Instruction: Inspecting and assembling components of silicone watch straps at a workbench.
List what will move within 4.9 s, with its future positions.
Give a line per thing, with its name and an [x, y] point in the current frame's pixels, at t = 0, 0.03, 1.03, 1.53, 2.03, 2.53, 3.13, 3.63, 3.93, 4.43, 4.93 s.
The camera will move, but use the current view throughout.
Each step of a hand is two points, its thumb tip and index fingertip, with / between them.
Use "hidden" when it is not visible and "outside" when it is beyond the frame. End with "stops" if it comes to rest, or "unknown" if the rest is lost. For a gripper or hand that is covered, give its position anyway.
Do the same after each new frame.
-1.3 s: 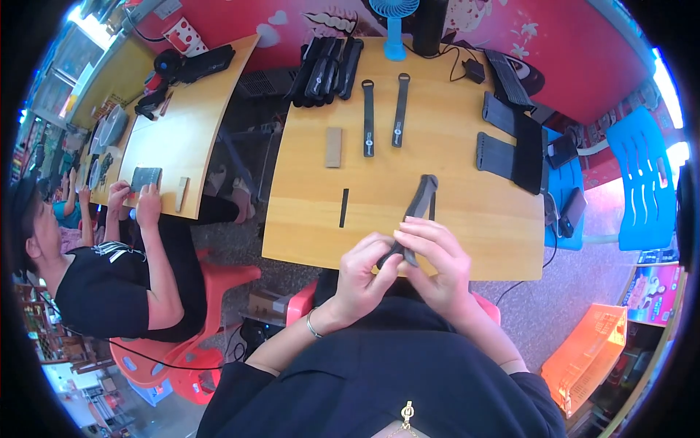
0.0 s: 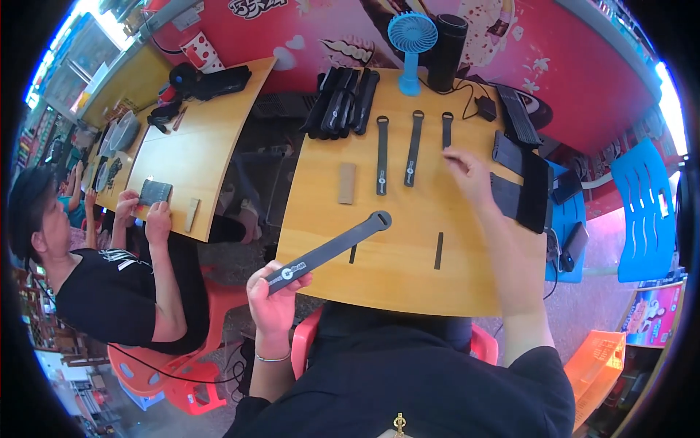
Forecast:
bundle of black straps with white logo: [326, 253] [327, 251] [402, 290] [425, 297] [406, 266] [395, 274] [390, 278] [385, 276] [391, 283] [395, 274] [386, 271]
single black strap with white logo: [446, 145] [446, 145] [443, 164] stops
left hand: [253, 275]/[287, 275] [257, 274]/[290, 275] [349, 295]/[373, 305] [372, 307]/[388, 308] [397, 314]/[402, 301] [399, 310]/[401, 298] [393, 310]/[393, 299] [392, 308]/[391, 295] [404, 317]/[402, 305] [396, 307]/[394, 295] [391, 302]/[387, 291]
right hand: [455, 156]/[451, 149] [451, 162]/[447, 154] [411, 288]/[405, 264] [441, 291]/[419, 279] [411, 330]/[411, 313] [413, 333]/[411, 314] [413, 330]/[409, 315] [416, 324]/[407, 315] [415, 313]/[411, 304] [411, 332]/[409, 313] [412, 320]/[405, 312]

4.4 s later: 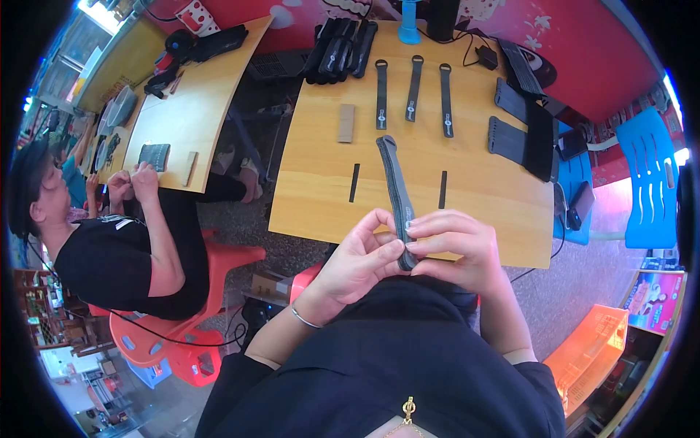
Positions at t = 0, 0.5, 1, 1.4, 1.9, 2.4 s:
bundle of black straps with white logo: [398, 200] [389, 197] [383, 199] [374, 197] [379, 204] [384, 202]
left hand: [400, 237]/[398, 225] [395, 233]/[390, 221] [391, 233]/[386, 223] [391, 234]/[384, 226] [396, 241]/[388, 239] [396, 240]/[389, 240]

